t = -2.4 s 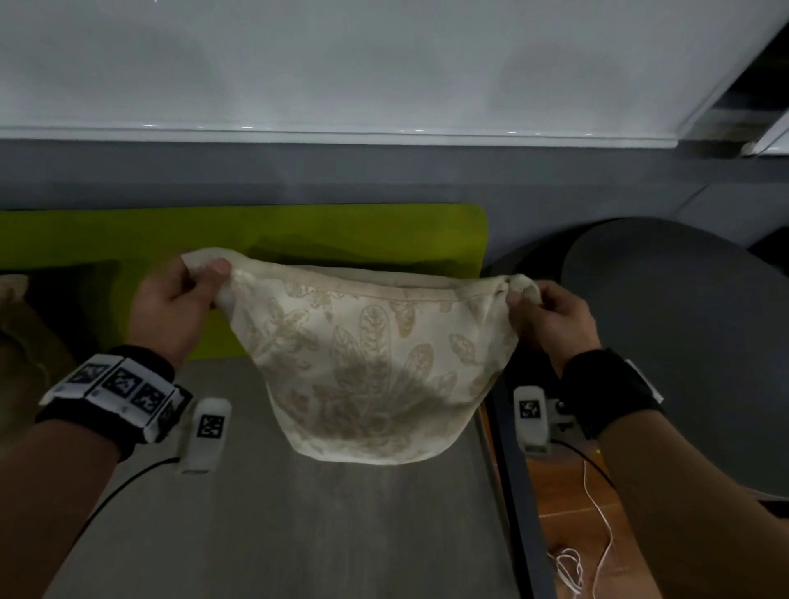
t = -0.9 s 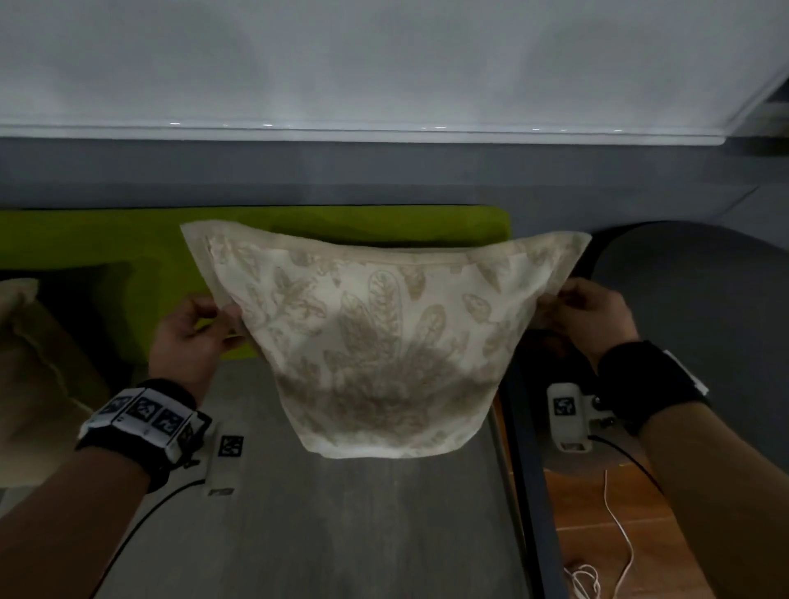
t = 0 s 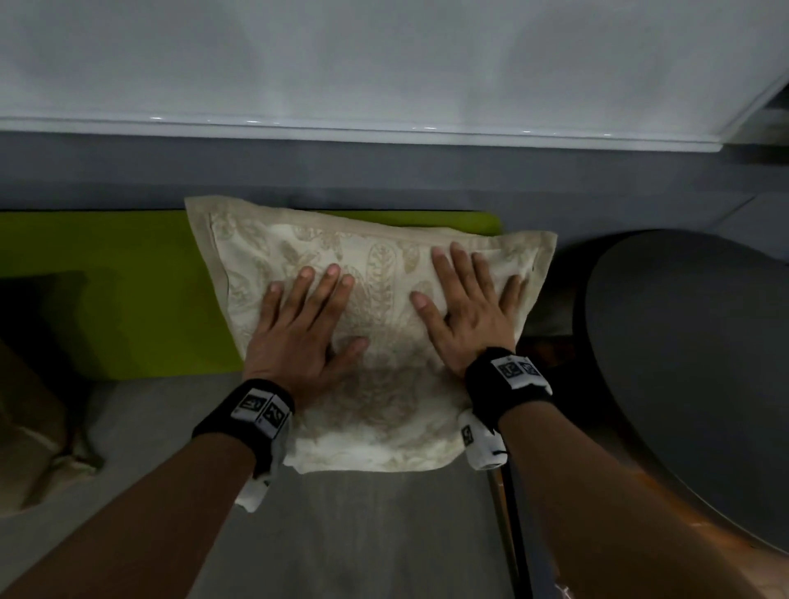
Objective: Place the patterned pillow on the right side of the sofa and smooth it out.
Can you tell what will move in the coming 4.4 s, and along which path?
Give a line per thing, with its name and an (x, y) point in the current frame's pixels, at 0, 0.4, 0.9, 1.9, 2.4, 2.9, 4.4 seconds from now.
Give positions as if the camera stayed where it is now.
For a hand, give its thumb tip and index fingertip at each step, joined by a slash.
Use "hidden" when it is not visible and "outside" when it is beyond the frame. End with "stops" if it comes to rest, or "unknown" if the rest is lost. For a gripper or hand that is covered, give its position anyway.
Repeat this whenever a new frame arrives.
cream floral patterned pillow: (372, 336) (372, 364) (369, 377) (370, 361) (364, 366) (372, 360) (358, 379)
left hand: (361, 339)/(344, 280) (330, 361)/(230, 294) (225, 347)/(223, 351) (319, 342)/(297, 295) unknown
right hand: (420, 291)/(439, 248) (468, 341)/(536, 288) (506, 353)/(508, 345) (510, 316)/(522, 288) (523, 351)/(519, 359) (549, 347)/(547, 350) (410, 369)/(423, 314)

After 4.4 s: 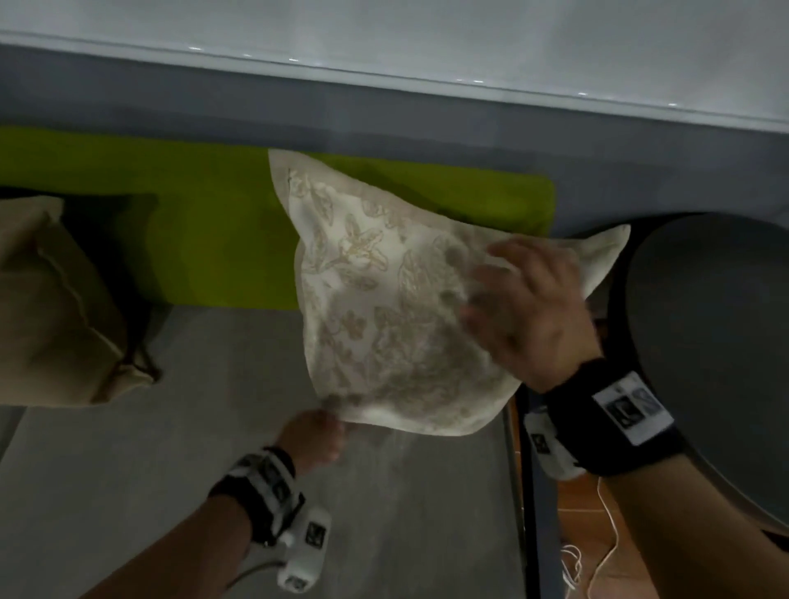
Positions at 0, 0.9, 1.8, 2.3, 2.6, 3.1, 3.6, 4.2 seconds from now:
cream floral patterned pillow: (413, 309) (396, 302) (423, 324) (431, 319) (441, 321) (437, 334) (442, 325) (448, 317)
right hand: (460, 307)/(477, 259) (506, 406)/(529, 369) (489, 365)/(529, 306) (510, 371)/(543, 309) (612, 313)/(604, 297) (543, 293)/(543, 312) (655, 257)/(655, 260) (633, 250)/(629, 248)

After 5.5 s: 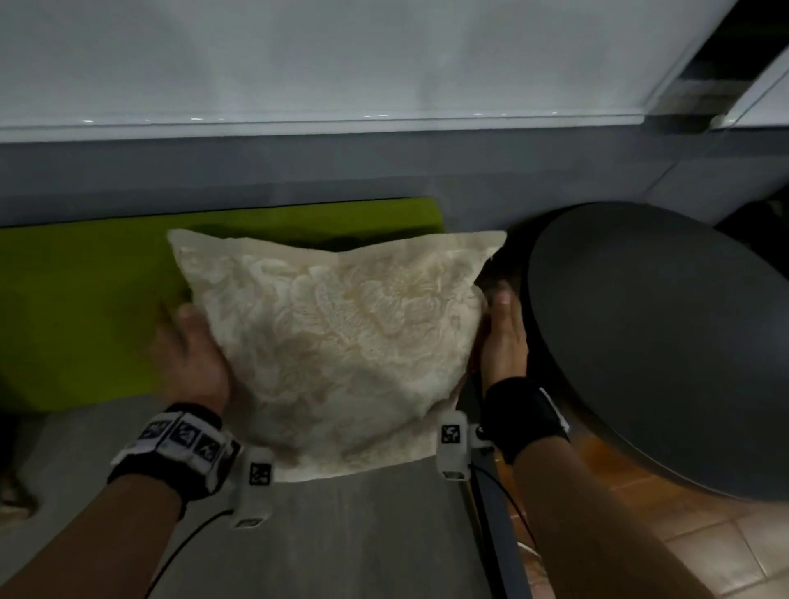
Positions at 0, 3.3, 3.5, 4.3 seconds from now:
cream floral patterned pillow: (340, 350) (320, 346) (328, 341) (298, 347)
right hand: (498, 293)/(492, 283) (476, 333)/(484, 336) (491, 320)/(488, 325) (395, 400)/(440, 336)

